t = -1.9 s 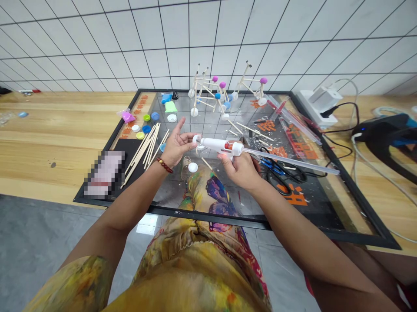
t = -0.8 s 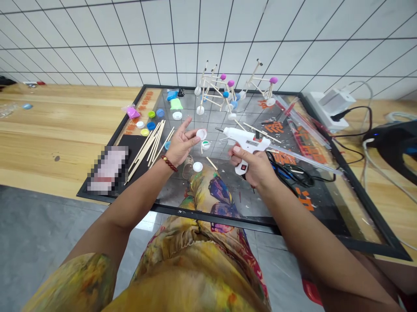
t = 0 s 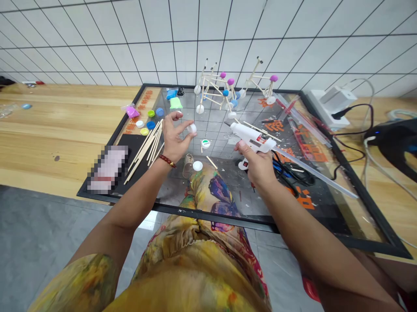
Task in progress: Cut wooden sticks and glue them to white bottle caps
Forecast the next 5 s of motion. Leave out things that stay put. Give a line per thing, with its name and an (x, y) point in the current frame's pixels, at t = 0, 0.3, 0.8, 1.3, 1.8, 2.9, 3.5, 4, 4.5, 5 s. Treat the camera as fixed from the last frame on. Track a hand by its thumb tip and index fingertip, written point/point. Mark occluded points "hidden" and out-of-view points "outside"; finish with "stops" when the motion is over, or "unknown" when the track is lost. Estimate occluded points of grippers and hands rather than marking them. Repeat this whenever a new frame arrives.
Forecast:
white hot glue gun: (252, 138) (251, 138) (248, 140) (238, 145) (236, 149) (230, 151) stops
plain white bottle cap: (192, 128) (198, 134) (198, 134) (203, 135) (205, 137) (204, 140) stops
left hand: (198, 132)/(193, 122) (203, 138)/(197, 129) (205, 139)/(201, 129) (204, 141)/(194, 111) (205, 143)/(194, 112) (204, 148)/(195, 113) (204, 148)/(196, 114) (202, 146)/(196, 115) (202, 147)/(196, 116) (202, 149)/(195, 114)
right hand: (237, 141)/(239, 147) (237, 140)/(239, 147) (234, 142)/(236, 148) (226, 150)/(225, 146) (223, 154)/(222, 156) (218, 159)/(217, 157) stops

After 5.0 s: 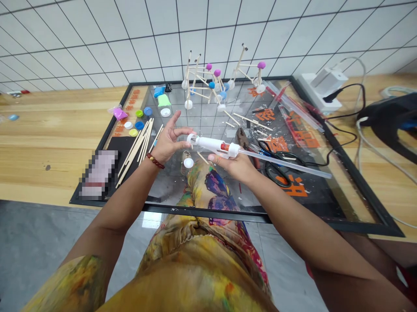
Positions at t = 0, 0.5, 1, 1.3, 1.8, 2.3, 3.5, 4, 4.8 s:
right hand: (206, 157)/(206, 153) (206, 157)/(209, 160) (205, 158)/(208, 158) (205, 158)/(210, 160) (206, 159)/(210, 160) (206, 158)/(213, 161) (205, 158)/(217, 161) (204, 157)/(212, 160) (203, 156)/(209, 159)

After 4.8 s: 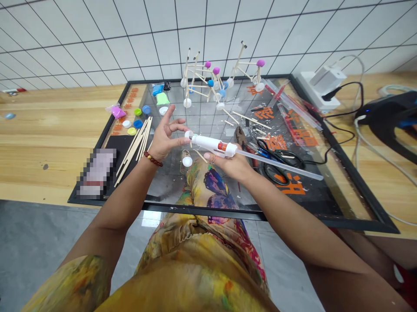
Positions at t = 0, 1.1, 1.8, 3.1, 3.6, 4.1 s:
white hot glue gun: (214, 145) (222, 143) (213, 146) (223, 138) (219, 141) (218, 142)
plain white bottle cap: (189, 135) (174, 128) (170, 120) (173, 116) (184, 123) (188, 126)
left hand: (188, 143)/(177, 104) (179, 134)/(169, 100) (171, 119)/(169, 110) (171, 112)/(168, 115) (181, 117)/(178, 124) (188, 122)/(183, 124)
right hand: (202, 155)/(208, 158) (207, 153)/(216, 156) (203, 156)/(202, 151) (206, 147)/(211, 139) (204, 148)/(218, 154) (202, 151)/(217, 154)

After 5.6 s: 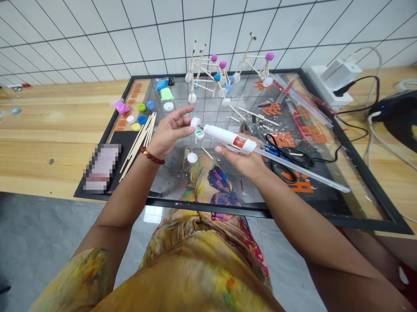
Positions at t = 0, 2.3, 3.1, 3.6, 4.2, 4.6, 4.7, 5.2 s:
white hot glue gun: (231, 139) (318, 118) stops
plain white bottle cap: (195, 123) (185, 120) (180, 116) (174, 109) (184, 115) (196, 125) (196, 125) (195, 132)
short wooden stick: (207, 153) (207, 153) (207, 153) (207, 153) (210, 134) (209, 130) stops
left hand: (198, 130)/(194, 109) (192, 125)/(183, 115) (177, 114)/(181, 113) (169, 108)/(170, 109) (180, 111)/(184, 117) (194, 121)/(195, 125) (195, 124)/(195, 126) (198, 139)/(196, 130)
right hand: (211, 149)/(229, 152) (298, 131)/(311, 130) (225, 126)/(223, 126) (204, 156)/(203, 148) (213, 138)/(212, 139) (215, 135)/(209, 136) (215, 136)/(210, 135) (217, 136)/(207, 133)

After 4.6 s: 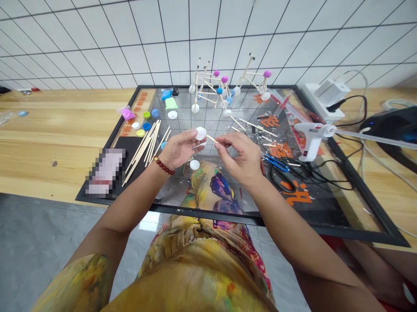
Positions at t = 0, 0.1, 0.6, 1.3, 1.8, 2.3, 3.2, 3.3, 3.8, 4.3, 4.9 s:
plain white bottle cap: (201, 133) (200, 134) (198, 140) (203, 145) (205, 148) (205, 144) (207, 149) (207, 149) (208, 146) stops
short wooden stick: (212, 140) (212, 140) (211, 140) (210, 145) (213, 146) (213, 145) (214, 150) (213, 150) (212, 146) stops
left hand: (199, 131)/(199, 134) (200, 133)/(199, 135) (201, 147)/(199, 138) (208, 153)/(208, 146) (210, 154)/(209, 147) (212, 155)/(203, 137) (214, 158)/(206, 145) (215, 159)/(208, 147) (217, 158)/(208, 134) (217, 157)/(208, 136) (213, 155)/(208, 143)
right hand: (218, 144)/(213, 144) (218, 145)/(213, 144) (220, 145)/(210, 142) (216, 146)/(211, 147) (217, 146)/(213, 148) (217, 147)/(213, 147) (216, 149)/(212, 152) (215, 149)/(214, 153) (222, 147)/(218, 142) (217, 147)/(215, 150) (216, 149)/(213, 149)

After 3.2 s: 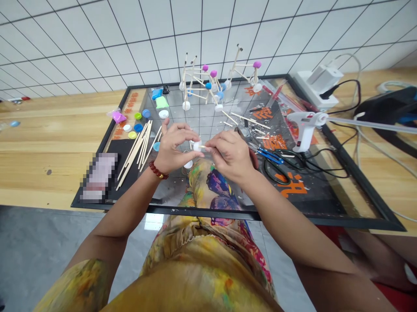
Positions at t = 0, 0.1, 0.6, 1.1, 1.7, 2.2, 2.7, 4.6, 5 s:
plain white bottle cap: (197, 146) (198, 147) (198, 143) (199, 142) (198, 143) (182, 127) (175, 124) hidden (181, 132)
short wooden stick: (204, 147) (203, 147) (202, 143) (202, 142) (201, 144) (183, 129) (176, 125) hidden (181, 132)
white bottle cap with green logo: (192, 140) (192, 140) (192, 140) (192, 140) (192, 140) (192, 140) (192, 140) (196, 138) (205, 138)
left hand: (205, 156)/(197, 142) (206, 157)/(198, 144) (207, 156)/(197, 132) (208, 155)/(197, 134) (204, 153)/(199, 140) (192, 134)/(183, 126) (184, 128)/(175, 121) unknown
right hand: (206, 147)/(203, 149) (205, 146)/(204, 150) (211, 144)/(207, 139) (207, 144)/(206, 147) (206, 146)/(203, 147) (227, 128)/(231, 135) (209, 143)/(215, 146) (195, 145)/(190, 133) (210, 147)/(213, 150)

